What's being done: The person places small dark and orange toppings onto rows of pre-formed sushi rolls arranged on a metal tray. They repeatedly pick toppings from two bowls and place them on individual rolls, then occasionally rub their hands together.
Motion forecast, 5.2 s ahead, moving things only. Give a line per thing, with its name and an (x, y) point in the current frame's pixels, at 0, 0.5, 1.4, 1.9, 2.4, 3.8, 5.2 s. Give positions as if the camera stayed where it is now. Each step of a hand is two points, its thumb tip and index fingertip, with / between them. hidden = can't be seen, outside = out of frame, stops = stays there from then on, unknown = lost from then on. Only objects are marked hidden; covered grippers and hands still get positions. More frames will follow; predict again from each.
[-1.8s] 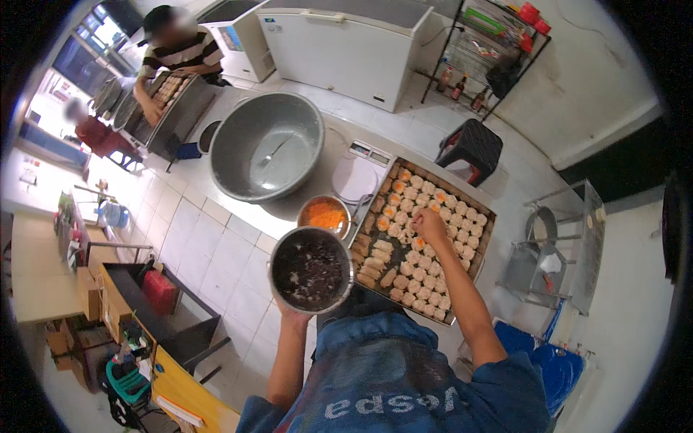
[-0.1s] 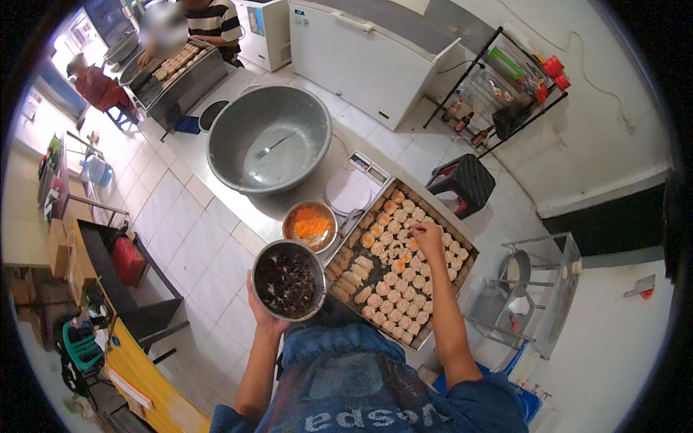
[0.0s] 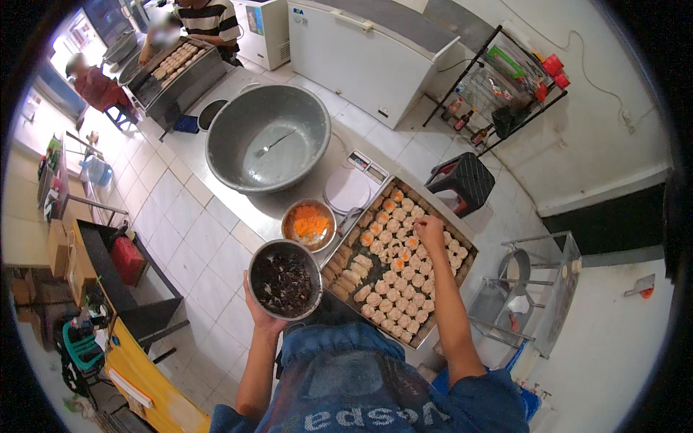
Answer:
metal bowl of dark topping: (285, 280) (277, 277) (281, 277) (283, 278) (285, 275) (340, 273) (334, 272)
left hand: (247, 273)/(276, 256) (241, 272)/(268, 255) (243, 273)/(270, 256) (245, 272)/(274, 254) (246, 269)/(274, 252) (305, 249)/(332, 243) (298, 249)/(330, 246)
right hand: (416, 224)/(415, 223) (424, 216)/(423, 214) (416, 223)/(419, 223) (419, 221)/(422, 219) (418, 213)/(420, 212) (342, 273)/(341, 259) (378, 273)/(376, 266)

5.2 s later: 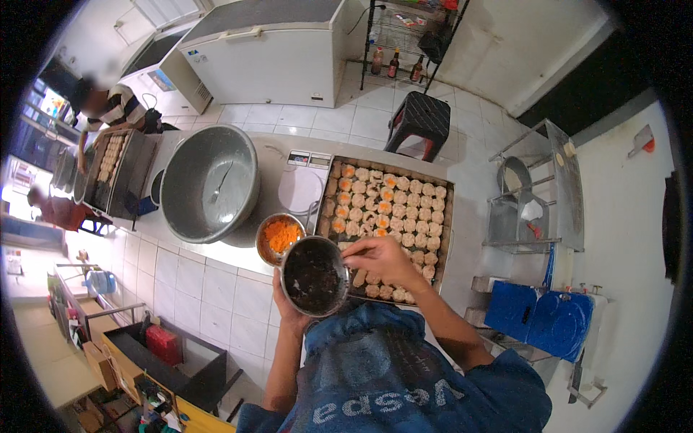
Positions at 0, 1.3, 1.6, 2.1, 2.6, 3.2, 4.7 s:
metal bowl of dark topping: (315, 276) (293, 283) (292, 285) (290, 287) (304, 281) (323, 279) (313, 281)
left hand: (274, 271)/(301, 255) (254, 285)/(279, 265) (253, 286)/(277, 266) (252, 290)/(276, 268) (266, 279)/(294, 263) (281, 272)/(310, 259) (275, 277)/(304, 262)
right hand: (351, 260)/(348, 253) (400, 220)/(398, 217) (407, 212)/(404, 206) (408, 211)/(406, 206) (372, 237)/(370, 228) (329, 274)/(325, 265) (343, 252)/(340, 241)

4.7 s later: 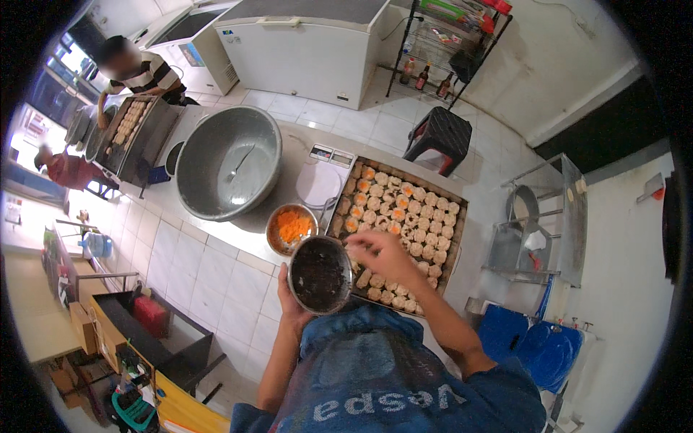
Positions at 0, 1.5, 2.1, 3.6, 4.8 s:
metal bowl of dark topping: (321, 275) (305, 280) (301, 280) stops
left hand: (283, 265)/(314, 254) (266, 274)/(295, 260) (263, 276)/(291, 260) (260, 276)/(286, 259) (259, 276)/(285, 259)
right hand: (355, 250)/(354, 240) (419, 204)/(419, 202) (426, 194)/(427, 191) (424, 217)/(423, 209) (424, 209)/(425, 205)

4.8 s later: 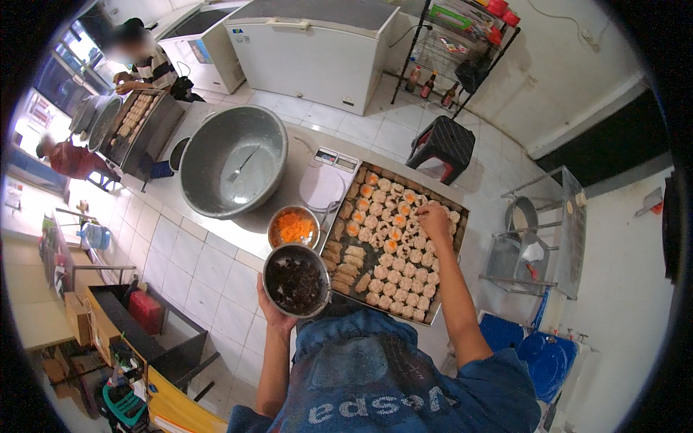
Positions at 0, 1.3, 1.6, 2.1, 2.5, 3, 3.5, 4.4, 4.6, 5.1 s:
metal bowl of dark topping: (297, 280) (327, 277) (307, 281) (309, 280) (326, 277) (331, 278) (308, 281) stops
left hand: (258, 277)/(285, 260) (290, 263)/(322, 253) (270, 272)/(300, 260) (273, 271)/(302, 259) (288, 264)/(319, 256) (295, 263)/(325, 254) (270, 272)/(299, 259) (265, 274)/(292, 260) stops
right hand: (423, 216)/(424, 212) (366, 259)/(361, 253) (433, 218)/(431, 214) (383, 241)/(382, 228) (333, 286)/(342, 285) (344, 296)/(335, 271) (428, 219)/(430, 215) (436, 215)/(438, 211) stops

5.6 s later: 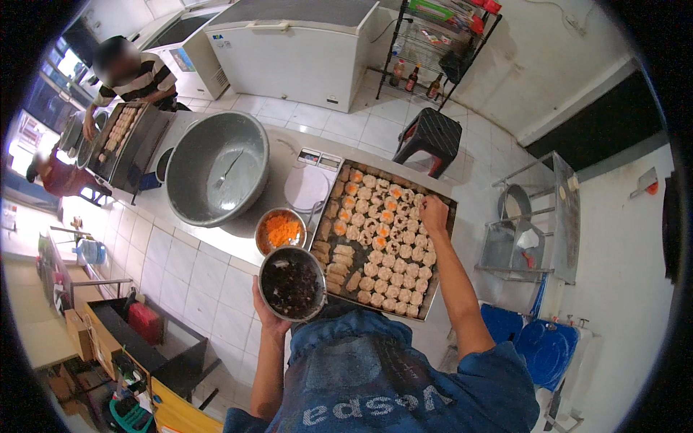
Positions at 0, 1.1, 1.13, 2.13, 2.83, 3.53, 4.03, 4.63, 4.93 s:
metal bowl of dark topping: hidden (294, 286) (294, 285) (322, 275) (326, 272) (332, 272) (320, 271) (283, 285) (278, 289)
right hand: (424, 205)/(426, 202) (443, 218)/(444, 216) (441, 217)/(443, 214) (315, 282)/(311, 272) (322, 282)/(316, 270) (325, 281)/(323, 270) (363, 262)/(358, 255) (442, 210)/(444, 210) (446, 211)/(448, 210)

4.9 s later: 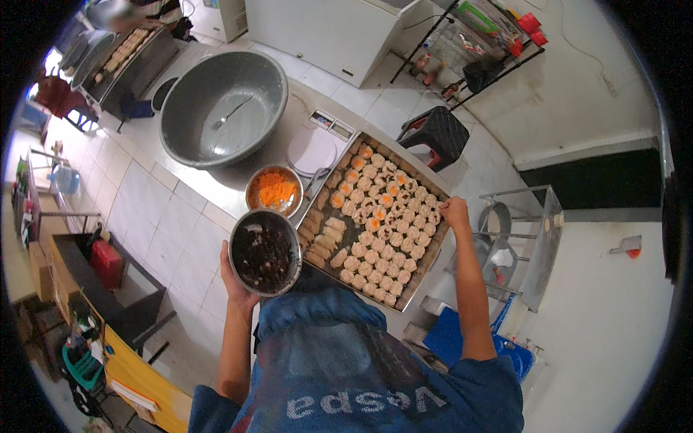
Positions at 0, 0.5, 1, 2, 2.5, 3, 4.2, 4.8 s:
metal bowl of dark topping: (265, 252) (267, 248) (270, 248) (316, 248) (286, 248) (269, 247) (262, 251) (270, 251)
left hand: (225, 243)/(255, 228) (227, 239)/(257, 224) (228, 239)/(259, 224) (274, 228)/(309, 224) (245, 233)/(279, 222) (226, 237)/(259, 223) (223, 245)/(249, 227) (229, 241)/(259, 226)
right hand: (443, 210)/(444, 210) (433, 231)/(437, 223) (440, 219)/(439, 220) (316, 269)/(314, 257) (411, 231)/(409, 225) (428, 238)/(429, 237) (427, 240)/(428, 237) (425, 237)/(426, 230)

